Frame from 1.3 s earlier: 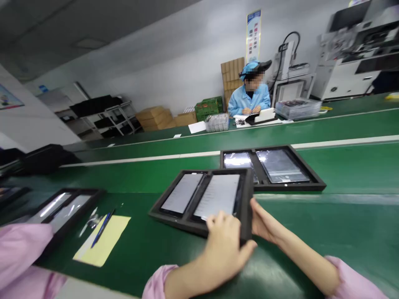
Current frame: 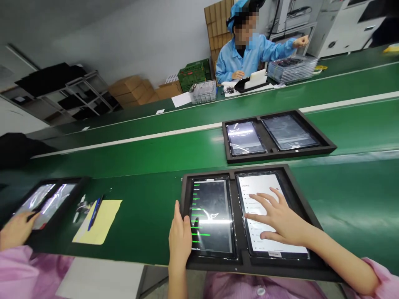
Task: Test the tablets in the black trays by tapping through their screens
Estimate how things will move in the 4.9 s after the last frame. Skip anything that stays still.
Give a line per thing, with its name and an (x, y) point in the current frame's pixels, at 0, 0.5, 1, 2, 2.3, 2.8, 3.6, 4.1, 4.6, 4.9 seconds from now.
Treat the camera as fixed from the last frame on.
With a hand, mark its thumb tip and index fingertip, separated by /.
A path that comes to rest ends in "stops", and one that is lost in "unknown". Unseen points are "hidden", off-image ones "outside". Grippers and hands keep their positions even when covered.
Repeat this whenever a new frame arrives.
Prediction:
black tray with two tablets: (242, 218) (241, 220) (241, 218) (240, 217) (240, 217) (237, 216) (238, 217) (237, 218) (237, 217) (233, 214)
left hand: (182, 214)/(176, 201) (188, 217)/(183, 200) (187, 215)/(182, 199) (202, 209)/(209, 206) (216, 184)/(218, 183) (221, 195)/(219, 193) (217, 187)/(216, 185) (211, 181)/(213, 177) (214, 174)/(210, 181) (217, 172)/(206, 176)
right hand: (254, 230)/(246, 215) (285, 213)/(269, 215) (286, 207)/(271, 206) (268, 204)/(261, 198) (270, 175)/(265, 170) (267, 182)/(265, 180) (273, 176)/(273, 185) (277, 169)/(272, 173) (264, 171)/(273, 176) (258, 174)/(269, 171)

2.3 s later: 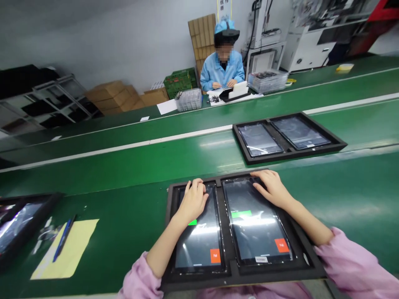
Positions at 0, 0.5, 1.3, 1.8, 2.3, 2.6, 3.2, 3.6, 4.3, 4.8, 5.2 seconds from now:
black tray with two tablets: (228, 226) (225, 226) (225, 227) (225, 228) (225, 227) (221, 224) (221, 218) (219, 217) (227, 227) stops
left hand: (203, 193)/(205, 192) (209, 205)/(206, 203) (204, 197)/(203, 195) (199, 190)/(200, 186) (201, 184)/(197, 190) (203, 182)/(193, 186) (204, 187)/(194, 184) (201, 195)/(194, 184) (190, 209)/(196, 201) (197, 240)/(204, 224) (196, 222)/(201, 208)
right hand: (254, 181)/(249, 177) (251, 188)/(250, 186) (257, 181)/(257, 190) (260, 175)/(256, 179) (249, 177)/(257, 181) (243, 181)/(254, 176) (245, 181)/(253, 173) (246, 187)/(252, 173) (274, 189)/(269, 192) (272, 226)/(258, 218) (274, 211)/(265, 215)

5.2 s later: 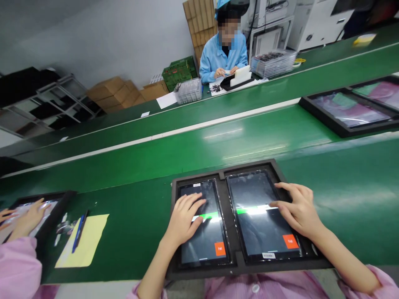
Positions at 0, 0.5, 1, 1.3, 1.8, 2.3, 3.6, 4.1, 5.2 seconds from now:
black tray with two tablets: (232, 218) (232, 218) (233, 217) (234, 217) (232, 216) (231, 218) (232, 218) (232, 218) (228, 209)
left hand: (201, 215)/(205, 202) (221, 205)/(220, 197) (216, 195)/(220, 194) (215, 192)/(219, 193) (208, 187)/(212, 181) (204, 184)/(208, 181) (206, 183)/(210, 180) (205, 183)/(210, 180) (178, 230)/(172, 216)
right hand: (280, 202)/(270, 206) (287, 197)/(276, 191) (289, 196)/(277, 187) (288, 196)/(274, 184) (288, 195)/(274, 183) (287, 197)/(274, 183) (287, 198)/(274, 184) (288, 196)/(275, 184) (290, 195)/(280, 185)

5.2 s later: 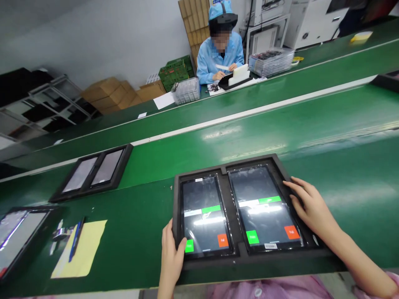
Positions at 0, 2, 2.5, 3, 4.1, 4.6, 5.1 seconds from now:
black tray with two tablets: (231, 212) (215, 197) (209, 168) (254, 142) stops
black tray with two tablets: (94, 172) (94, 172) (94, 172) (103, 178) (244, 233) (236, 230) (235, 235)
left hand: (180, 235)/(173, 220) (236, 203)/(237, 187) (215, 167)/(207, 155) (148, 181)/(146, 179) (186, 235)/(180, 218) (180, 238)/(181, 218) (191, 259)/(182, 222)

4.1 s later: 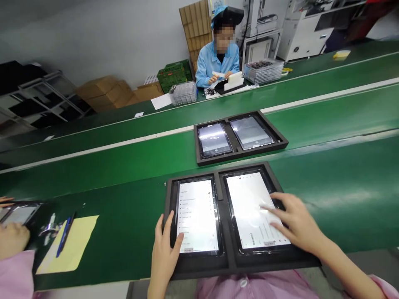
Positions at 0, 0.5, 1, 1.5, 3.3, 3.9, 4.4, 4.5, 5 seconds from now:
black tray with two tablets: (227, 216) (224, 218) (222, 219) (223, 222) (225, 222) (221, 221) (219, 219) (219, 219) (225, 217)
left hand: (177, 230)/(173, 214) (172, 232)/(174, 214) (181, 250)/(174, 217) (184, 238)/(178, 218) (211, 185)/(208, 185) unknown
right hand: (271, 221)/(262, 208) (278, 227)/(261, 216) (270, 228)/(255, 219) (276, 228)/(261, 214) (249, 182)/(251, 173) unknown

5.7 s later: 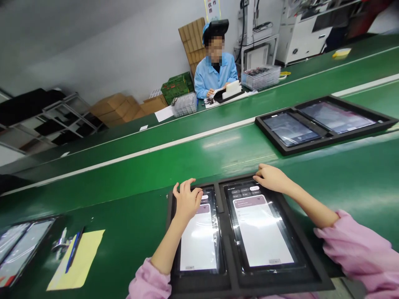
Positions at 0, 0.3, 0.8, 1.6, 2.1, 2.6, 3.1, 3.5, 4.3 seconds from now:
black tray with two tablets: (228, 234) (228, 235) (224, 235) (223, 225) (223, 223) (226, 232) (229, 237) (229, 235) (232, 237)
left hand: (199, 191)/(202, 192) (199, 189)/(201, 194) (199, 194)/(193, 197) (197, 188)/(195, 194) (196, 193)/(194, 192) (197, 187)/(200, 193) (213, 233)/(206, 196) (211, 198)/(208, 194) (217, 208)/(212, 195)
right hand: (255, 176)/(260, 184) (254, 174)/(259, 181) (250, 179)/(256, 182) (247, 183)/(255, 181) (244, 189)/(256, 180) (255, 176)/(258, 178) (278, 221)/(268, 226) (277, 218)/(270, 224) (287, 210)/(279, 204)

